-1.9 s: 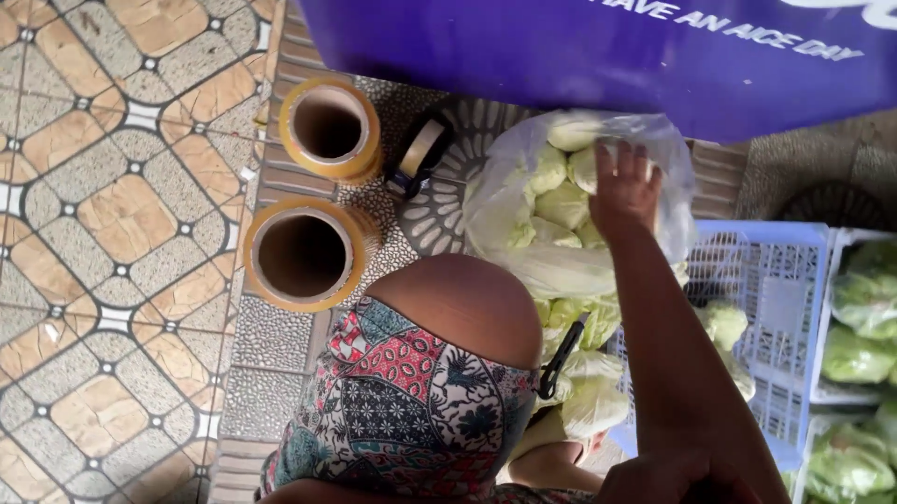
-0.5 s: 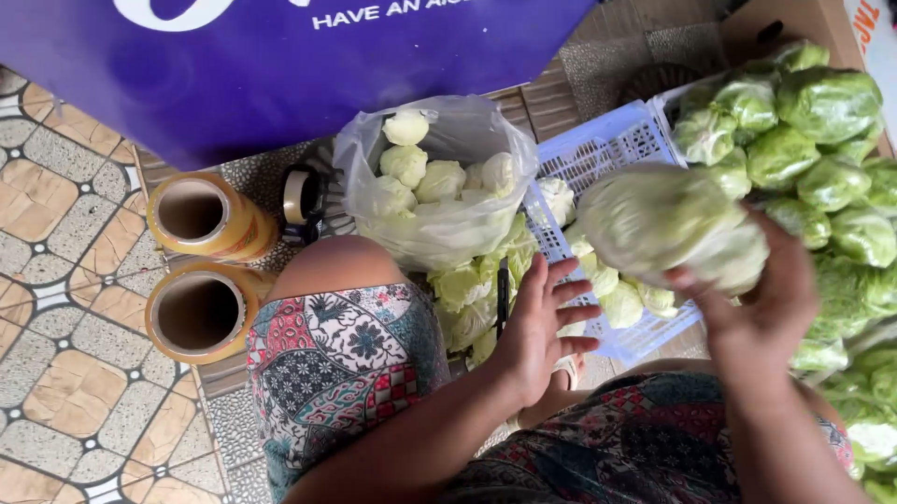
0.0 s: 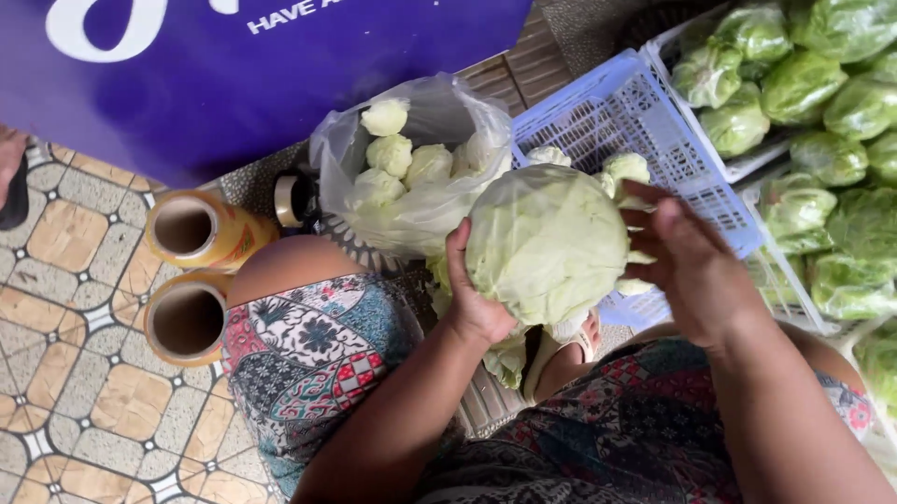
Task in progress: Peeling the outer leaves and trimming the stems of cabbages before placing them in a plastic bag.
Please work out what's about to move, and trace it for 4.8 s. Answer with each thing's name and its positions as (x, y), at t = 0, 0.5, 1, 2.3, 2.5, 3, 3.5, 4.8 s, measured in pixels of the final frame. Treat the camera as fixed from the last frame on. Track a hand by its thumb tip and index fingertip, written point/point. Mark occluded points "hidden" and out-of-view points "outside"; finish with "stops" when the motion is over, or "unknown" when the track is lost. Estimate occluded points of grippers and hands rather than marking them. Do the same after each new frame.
large pale green cabbage: (547, 244) (539, 242) (548, 219) (518, 209) (519, 213) (536, 228) (524, 222) (558, 214)
large outer cabbage leaf: hidden hidden hidden hidden (566, 204) (616, 195) (581, 152) (605, 128)
left hand: (475, 217)/(558, 208) (463, 203)/(552, 196) (495, 235)/(521, 197) (466, 217)/(521, 206) (478, 218)/(518, 214) (499, 251)/(495, 273) (473, 245)/(511, 226) (498, 232)/(521, 216)
right hand: (662, 207)/(623, 188) (648, 219)/(622, 183) (616, 176)/(583, 165) (575, 240)/(568, 211) (592, 226)/(582, 224) (652, 182)/(656, 180) (669, 160)/(614, 168) (636, 161)/(618, 204)

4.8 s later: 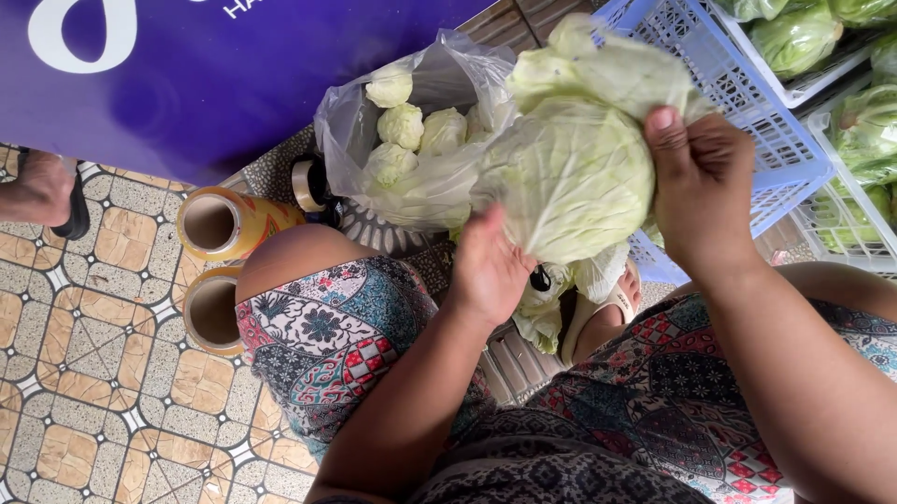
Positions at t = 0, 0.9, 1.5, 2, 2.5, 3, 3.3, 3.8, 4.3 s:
large pale green cabbage: (565, 182) (569, 187) (555, 227) (543, 237) (488, 228) (512, 241) (518, 233) stops
black-handled knife: (540, 279) (540, 279) hidden hidden hidden (626, 125) (673, 169) (618, 227) (590, 233)
large outer cabbage leaf: (610, 77) (644, 113) (671, 120) hidden hidden hidden hidden hidden hidden
left hand: (498, 209)/(525, 187) (486, 183)/(538, 169) (519, 221)/(547, 195) (489, 247)/(516, 185) (466, 246)/(455, 176) (486, 262)/(499, 186) (469, 224)/(507, 208) (484, 224)/(513, 205) (487, 225)/(518, 208)
right hand: (649, 112)/(631, 165) (629, 159)/(633, 146) (636, 149)/(652, 113) (634, 235)/(621, 211) (533, 202)/(553, 169) (629, 123)/(629, 101) (659, 185)/(619, 145) (614, 245)/(582, 186) (594, 255)/(559, 193)

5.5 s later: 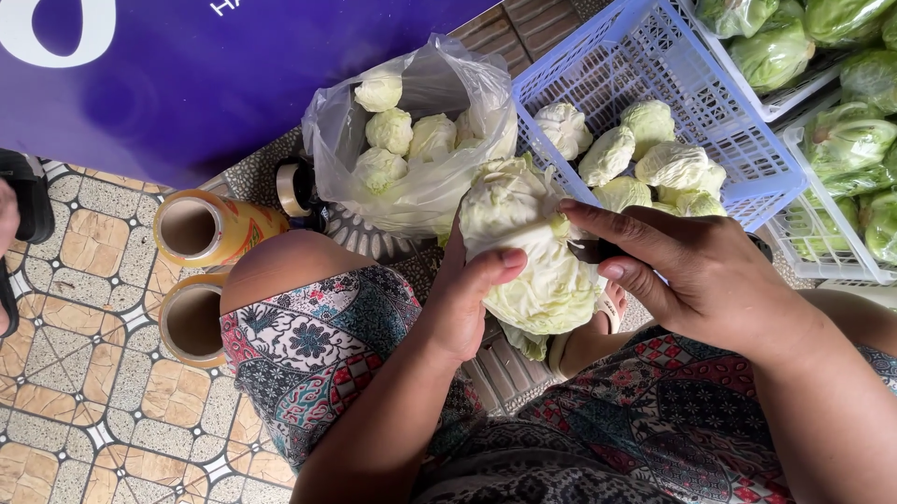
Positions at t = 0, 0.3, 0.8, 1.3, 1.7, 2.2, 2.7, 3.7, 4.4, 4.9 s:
large pale green cabbage: (530, 249) (531, 249) (532, 246) (536, 248) (543, 251) (549, 258) (569, 269) (537, 235) stops
black-handled knife: (597, 251) (597, 253) (593, 251) (594, 247) (645, 249) (645, 249) (718, 204) (631, 265) (610, 255) (604, 253)
left hand: (514, 257)/(510, 209) (512, 265)/(510, 218) (517, 272)/(537, 216) (518, 264)/(527, 214) (523, 267)/(553, 212) (545, 277)/(514, 190) (565, 309)/(551, 193) (568, 307)/(500, 173) (565, 301)/(497, 172) (561, 301)/(488, 173)
right hand: (608, 270)/(575, 213) (608, 274)/(575, 219) (601, 270)/(573, 214) (606, 263)/(577, 213) (642, 274)/(608, 185) (590, 277)/(575, 236) (650, 219)/(644, 206) (629, 286)/(593, 221) (614, 273)/(587, 215) (608, 270)/(581, 212)

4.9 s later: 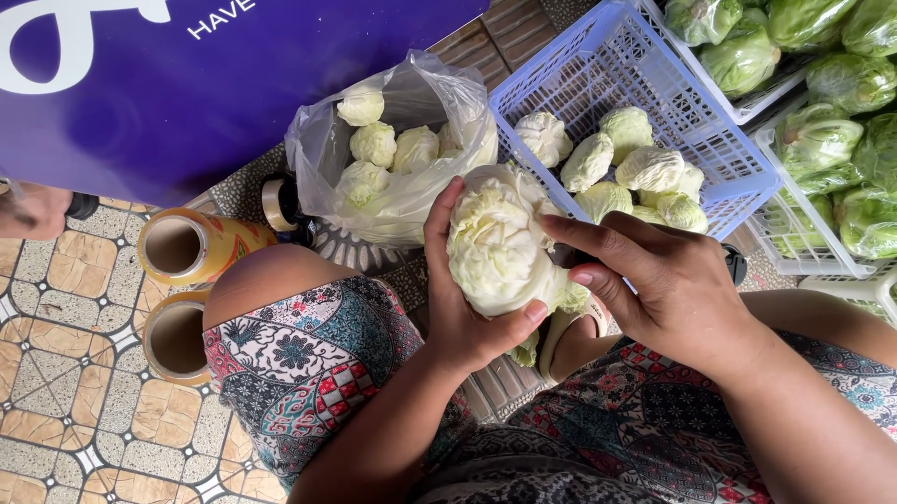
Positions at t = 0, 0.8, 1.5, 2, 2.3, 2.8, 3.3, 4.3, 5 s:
large pale green cabbage: (505, 241) (513, 242) (530, 253) (517, 255) (492, 246) (529, 265) (495, 229) (483, 273) (509, 245)
black-handled knife: (577, 258) (575, 255) (614, 232) (642, 215) (607, 241) (558, 276) (518, 304) stops
left hand: (532, 306)/(461, 184) (531, 305)/(478, 178) (531, 319)/(492, 178) (527, 336)/(463, 186) (513, 323)/(437, 167) (528, 335)/(503, 186) (535, 278)/(454, 180) (407, 215)/(493, 198) (397, 245)/(456, 208)
right hand: (580, 275)/(552, 219) (578, 273)/(553, 226) (605, 247)/(575, 226) (610, 226)/(583, 182) (555, 219)/(555, 164) (562, 227)/(552, 205) (597, 217)/(594, 205) (521, 385)/(517, 233) (550, 282)/(576, 208)

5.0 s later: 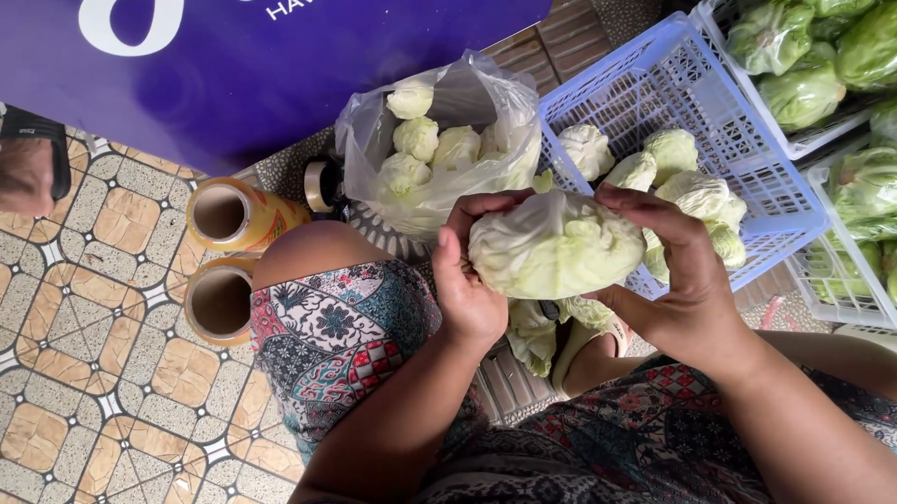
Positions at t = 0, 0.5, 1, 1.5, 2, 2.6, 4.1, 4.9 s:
large pale green cabbage: (555, 245) (564, 243) (530, 227) (532, 230) (553, 247) (563, 252) (571, 263) (546, 302)
curled outer cabbage leaf: hidden hidden hidden (568, 229) (655, 187) (658, 182) (687, 224) hidden
left hand: (446, 232)/(506, 204) (488, 217)/(546, 195) (461, 216)/(524, 196) (469, 213)/(518, 199) (464, 231)/(520, 198) (476, 242)/(531, 209) (508, 246)/(549, 228) (507, 278)/(556, 201)
right hand: (590, 287)/(629, 215) (614, 244)/(626, 190) (556, 270)/(566, 253) (594, 240)/(592, 242) (713, 171)/(676, 171) (645, 191)/(628, 178) (637, 258)/(640, 220) (622, 279)/(609, 229)

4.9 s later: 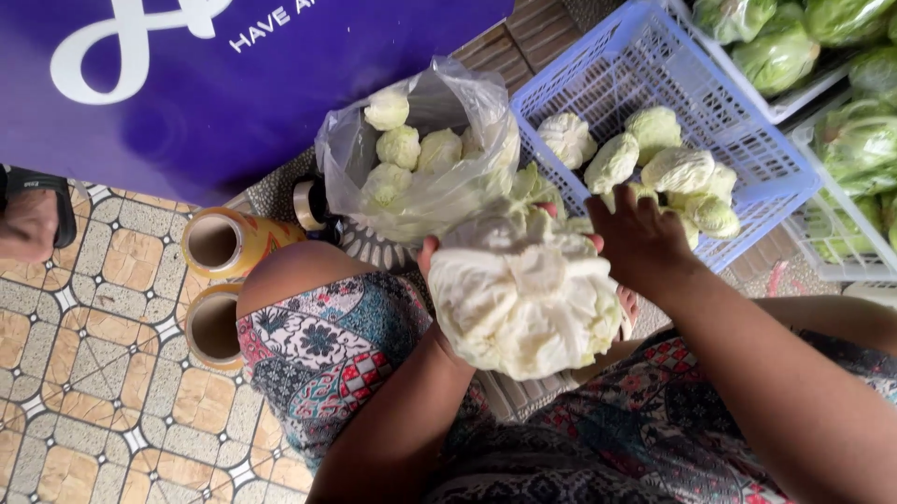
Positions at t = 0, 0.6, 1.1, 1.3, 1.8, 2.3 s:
large pale green cabbage: (521, 297) (518, 243) (570, 215) (570, 215) (540, 225) (586, 231)
left hand: (479, 278)/(523, 197) (547, 314)/(466, 205) (474, 252)/(496, 181) (458, 254)/(501, 188) (426, 227)/(496, 191) (439, 219)/(513, 178)
right hand: (611, 264)/(593, 215) (624, 223)/(561, 176) (663, 202)/(641, 153) (689, 182)/(633, 165) (695, 171)/(620, 169) (681, 266)/(632, 157)

